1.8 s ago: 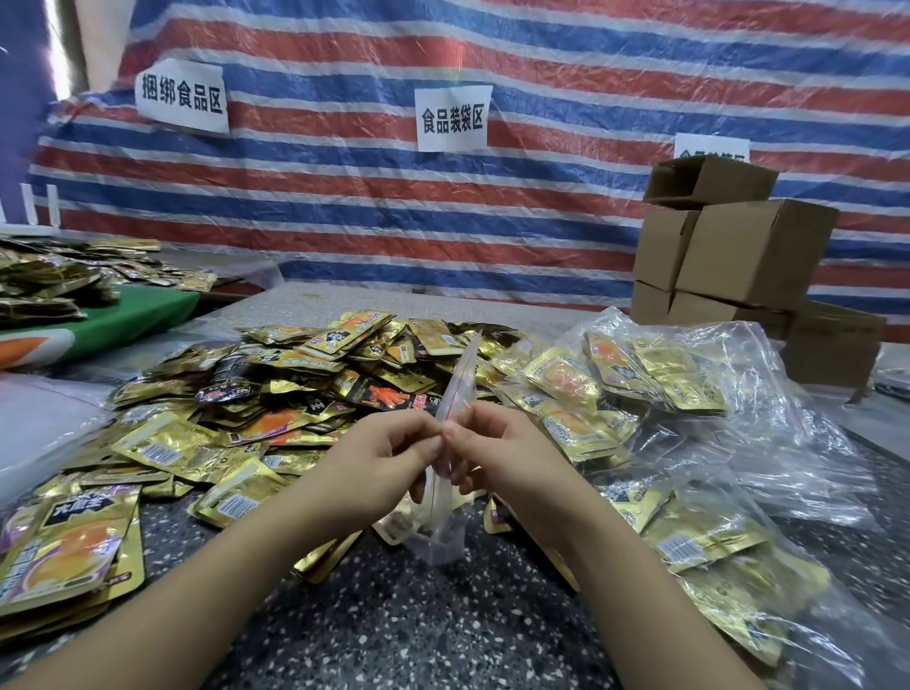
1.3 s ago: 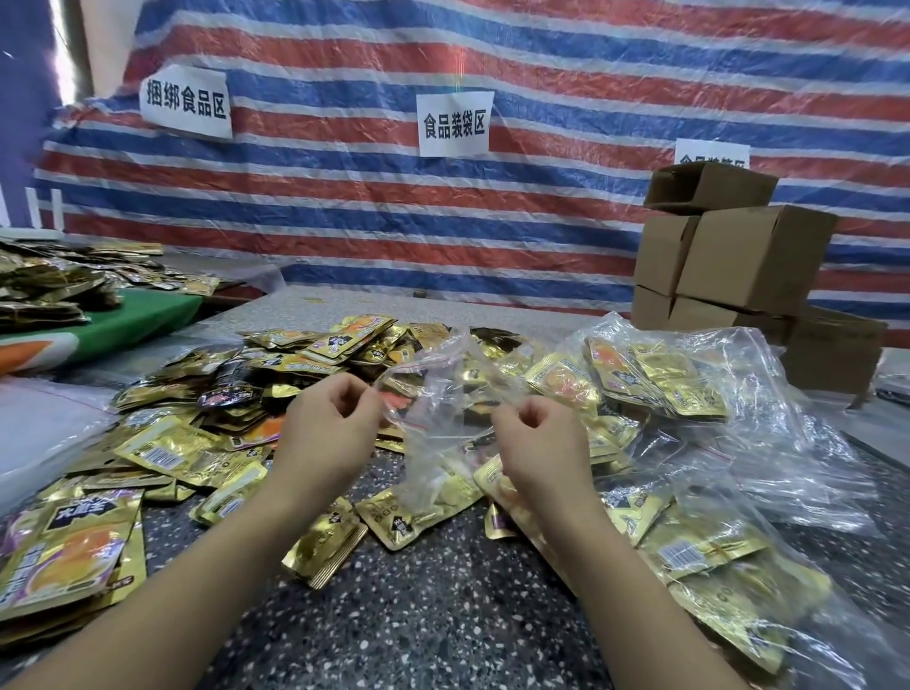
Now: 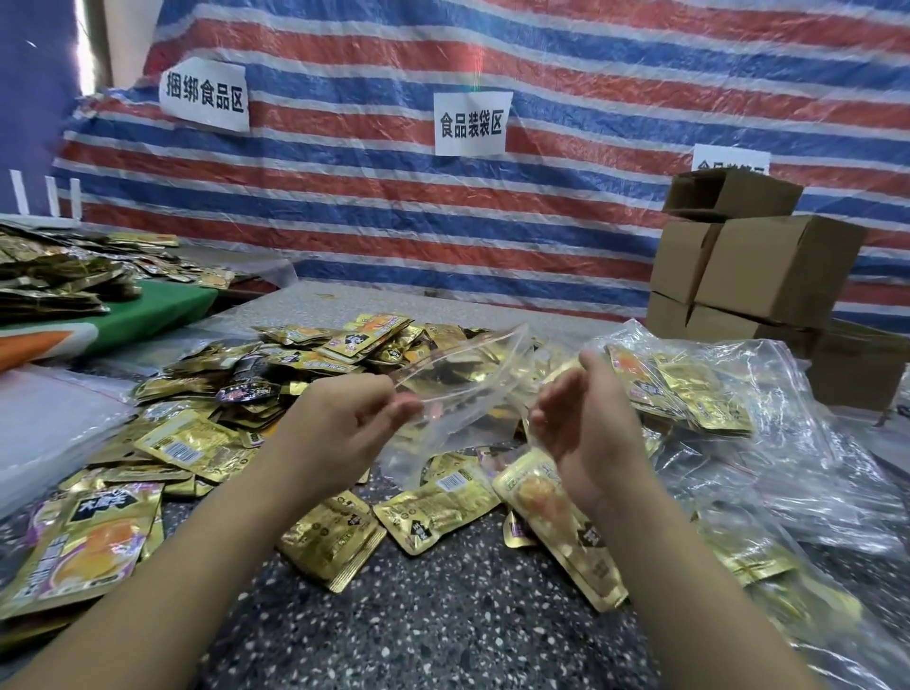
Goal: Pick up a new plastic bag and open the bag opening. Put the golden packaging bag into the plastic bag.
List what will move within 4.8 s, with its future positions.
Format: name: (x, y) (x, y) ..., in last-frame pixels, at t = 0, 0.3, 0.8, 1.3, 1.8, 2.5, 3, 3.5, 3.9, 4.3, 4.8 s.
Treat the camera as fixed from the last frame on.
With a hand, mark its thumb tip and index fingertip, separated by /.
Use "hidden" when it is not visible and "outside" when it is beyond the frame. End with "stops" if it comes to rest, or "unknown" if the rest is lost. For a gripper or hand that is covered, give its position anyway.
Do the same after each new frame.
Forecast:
clear zip plastic bag: (455, 405) (452, 406) (450, 409) (440, 421) (448, 423) (457, 427) (428, 449) (406, 449) (390, 461) (407, 459) (436, 401)
bunch of gold and black snack packets: hidden hidden (452, 344) (441, 339) (457, 345) (524, 267) (462, 354) (461, 400) (436, 442) (417, 463) (435, 405)
left hand: (423, 397)/(394, 435) (409, 389)/(379, 436) (410, 406)/(370, 447) (411, 408)/(372, 447) (415, 410)/(376, 450) (413, 397)/(385, 444) (397, 385)/(377, 447) (379, 366)/(360, 434) (373, 356)/(360, 408) (396, 359)/(372, 400) (406, 260)/(373, 312)
right hand: (573, 350)/(557, 391) (517, 286)/(508, 304) (446, 316)/(465, 316) (431, 357)/(461, 354) (455, 359)/(457, 364) (532, 275)/(510, 253) (473, 374)/(464, 337) (483, 423)/(458, 383) (459, 448)/(431, 424) (427, 468)/(433, 460) (431, 334)/(462, 385)

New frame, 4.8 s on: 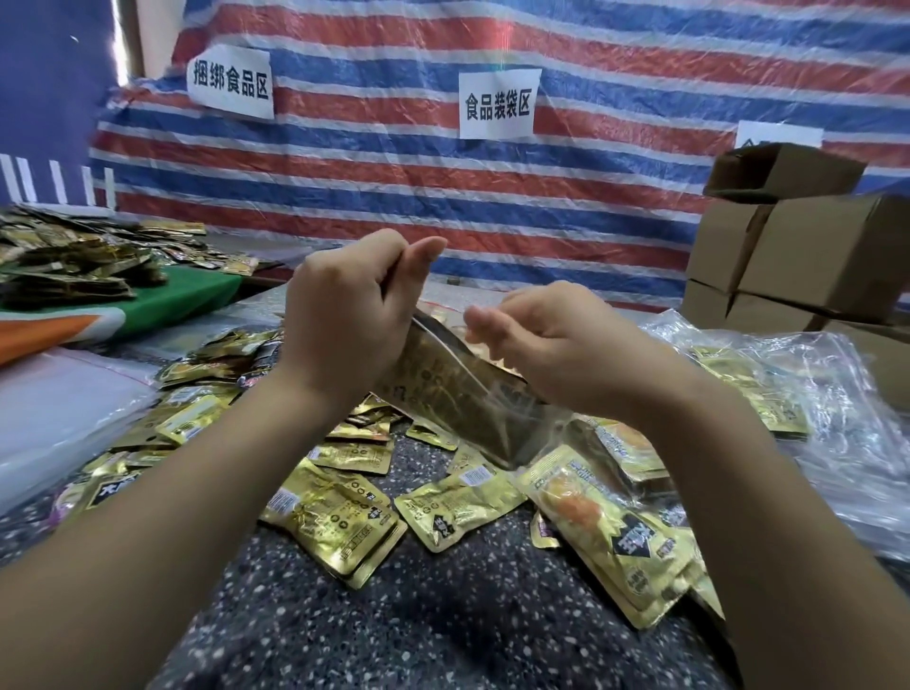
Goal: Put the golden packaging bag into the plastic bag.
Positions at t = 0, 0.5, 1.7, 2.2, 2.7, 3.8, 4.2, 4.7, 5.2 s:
clear zip plastic bag: (462, 391) (441, 389) (430, 423) (422, 485) (419, 490) stops
bunch of gold and black snack packets: (462, 396) (434, 401) (403, 486) (409, 521) stops
left hand: (431, 236)/(395, 293) (422, 227)/(384, 298) (387, 290)/(361, 345) (381, 338)/(358, 399) (389, 346)/(380, 401) (393, 353)/(366, 410) (394, 355)/(365, 410) (401, 356)/(373, 414) (403, 356)/(380, 419)
right hand: (459, 317)/(490, 375) (439, 409)/(443, 343) (504, 309)/(527, 376) (479, 405)/(467, 410) (440, 413)/(448, 411) (463, 410)/(445, 400) (478, 370)/(467, 376) (486, 426)/(450, 401) (463, 408)/(449, 399)

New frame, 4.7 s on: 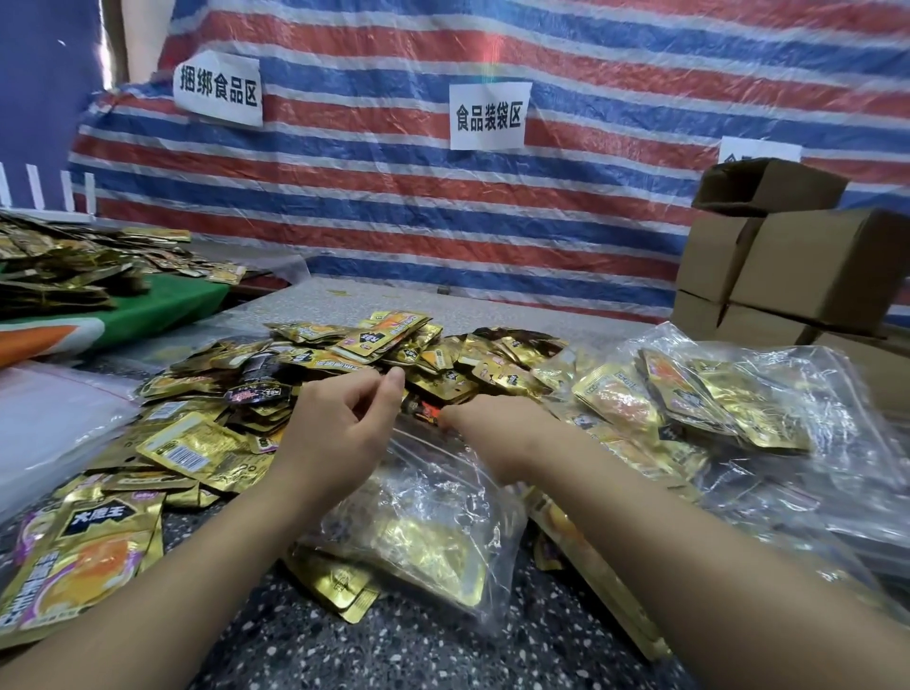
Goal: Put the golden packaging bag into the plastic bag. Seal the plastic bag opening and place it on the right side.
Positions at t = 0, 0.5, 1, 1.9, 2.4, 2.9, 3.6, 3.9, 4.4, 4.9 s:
clear zip plastic bag: (424, 519) (419, 520) (427, 519) (422, 527) (425, 531) (416, 509) (444, 420) (449, 418) (417, 469) (415, 408)
bunch of gold and black snack packets: (415, 551) (415, 549) (420, 554) (405, 556) (407, 559) (401, 545) (399, 526) (408, 527) (413, 546) (401, 515)
gold snack packet with orange picture: hidden (456, 415) (453, 374) (473, 421) (448, 481) (434, 467) (458, 435) (467, 426) (419, 477) (419, 463)
left hand: (401, 370)/(372, 432) (403, 371)/(379, 438) (395, 360)/(361, 428) (381, 339)/(361, 418) (380, 335)/(365, 417) (372, 308)/(358, 394) (392, 146)/(365, 267) (408, 154)/(380, 271) (437, 232)/(409, 326) (397, 148)/(379, 272)
right hand: (487, 441)/(448, 416) (461, 422)/(447, 413) (461, 362)/(458, 384) (484, 417)/(475, 409) (461, 469)/(458, 492) (454, 461)/(455, 474) (499, 324)/(554, 365) (499, 316)/(533, 353) (448, 480)/(462, 467) (470, 358)/(538, 388)

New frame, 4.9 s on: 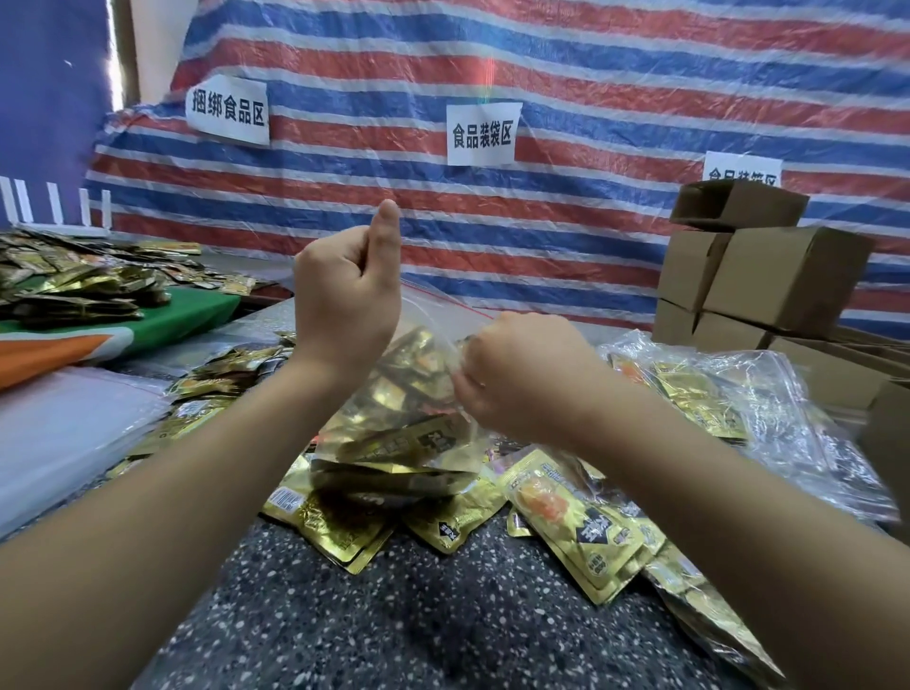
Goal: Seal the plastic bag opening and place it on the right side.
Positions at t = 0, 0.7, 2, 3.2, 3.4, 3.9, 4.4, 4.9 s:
clear zip plastic bag: (402, 398) (452, 411) (471, 377) (458, 372) (459, 372) (445, 350) (428, 352) (419, 361)
bunch of gold and black snack packets: (391, 481) (439, 504) (442, 443) (437, 442) (439, 446) (423, 426) (406, 423) (403, 429)
gold snack packet with orange picture: (405, 441) (462, 459) (470, 428) (462, 419) (461, 421) (444, 401) (427, 399) (422, 402)
left hand: (388, 201)/(374, 293) (420, 290)/(431, 311) (486, 243)/(483, 275) (467, 225)/(465, 260) (473, 230)/(474, 265) (437, 204)/(440, 242) (384, 220)/(393, 253) (363, 243)/(375, 275)
right hand: (448, 360)/(500, 383) (491, 292)/(522, 313) (481, 249)/(487, 271) (471, 242)/(477, 264) (475, 246)/(476, 267) (482, 248)/(486, 272) (483, 278)/(487, 300) (465, 299)/(473, 321)

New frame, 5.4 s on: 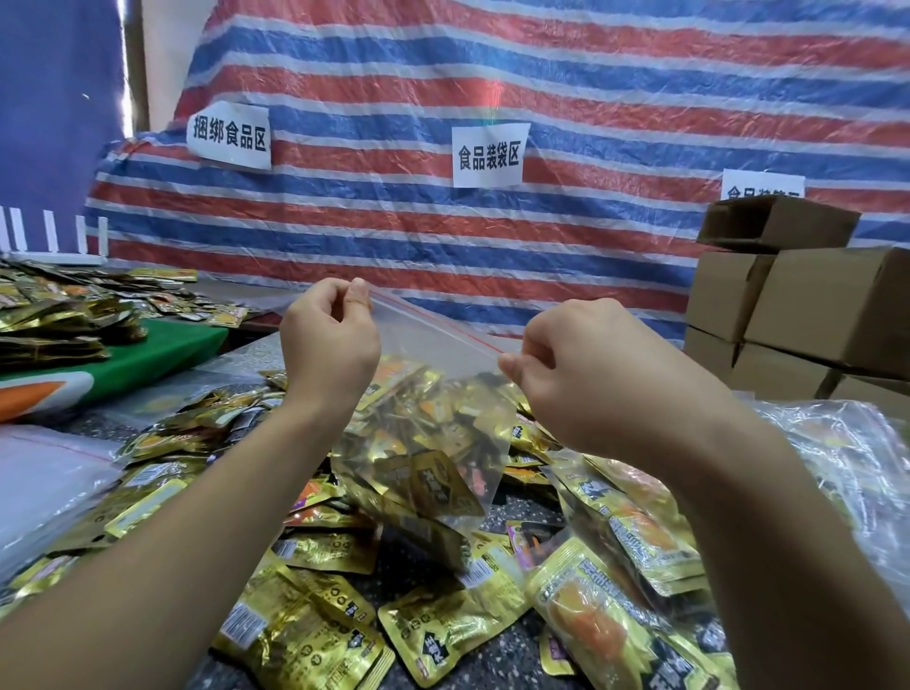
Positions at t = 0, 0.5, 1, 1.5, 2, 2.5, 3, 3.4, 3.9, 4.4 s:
clear zip plastic bag: (424, 427) (421, 412) (433, 425) (446, 449) (455, 468) (698, 389) (688, 426) (682, 423) stops
bunch of gold and black snack packets: (402, 524) (389, 508) (394, 536) (409, 541) (436, 532) (645, 414) (648, 415) (645, 415) (657, 421) (657, 421)
gold snack packet with orange picture: (427, 484) (418, 472) (422, 495) (441, 502) (454, 483) (689, 412) hidden hidden hidden hidden
left hand: (357, 274)/(371, 309) (361, 256)/(382, 288) (397, 249)/(422, 280) (459, 262)/(481, 293) (453, 300)/(452, 304) (464, 329)/(458, 315) (479, 350)/(472, 333) (495, 369)/(497, 378) (419, 427)/(416, 470) (414, 483)/(410, 514)
right hand: (496, 353)/(535, 393) (513, 347)/(514, 368) (473, 315)/(518, 367) (411, 384)/(448, 355) (489, 429)/(459, 436) (750, 386)/(760, 387) (623, 406)/(643, 385) (632, 403)/(652, 386) (541, 428)/(550, 432) (497, 472)/(499, 494)

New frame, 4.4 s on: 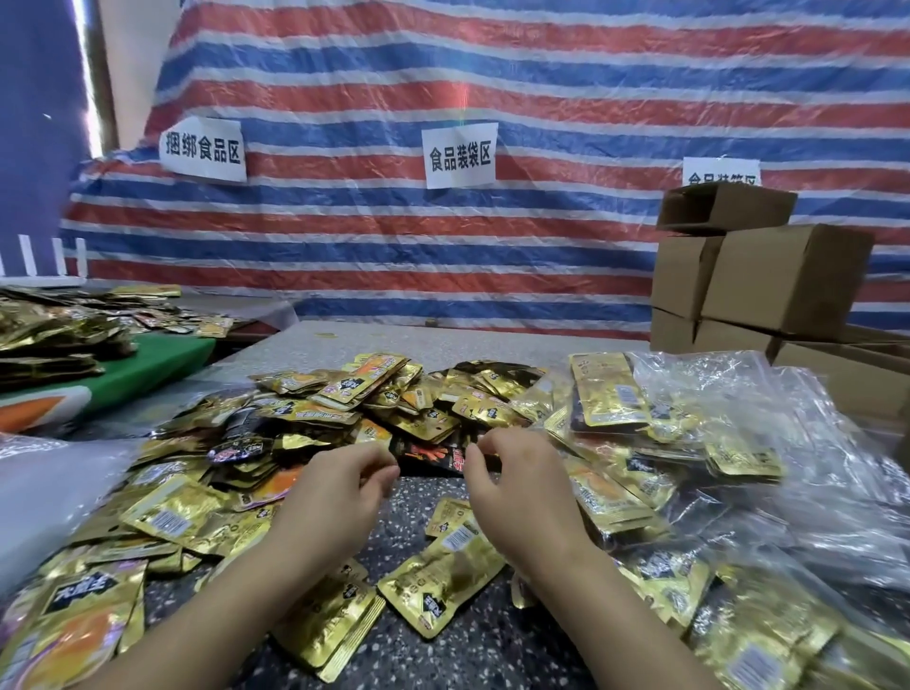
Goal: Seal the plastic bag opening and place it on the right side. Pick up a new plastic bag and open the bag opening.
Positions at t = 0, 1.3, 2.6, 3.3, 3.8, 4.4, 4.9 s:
clear zip plastic bag: hidden outside (439, 443) (485, 399) (415, 410) (484, 421) (485, 439)
left hand: (397, 459)/(395, 486) (98, 496)/(99, 502) (438, 481)/(475, 459) (391, 442)/(415, 449) (368, 442)/(399, 460) (446, 447)/(442, 484) (440, 466)/(433, 502)
right hand: (469, 444)/(473, 464) (450, 454)/(462, 485) (495, 406)/(467, 435) (550, 378)/(517, 375) (413, 515)/(408, 446) (445, 457)/(442, 476) (436, 483)/(423, 494)

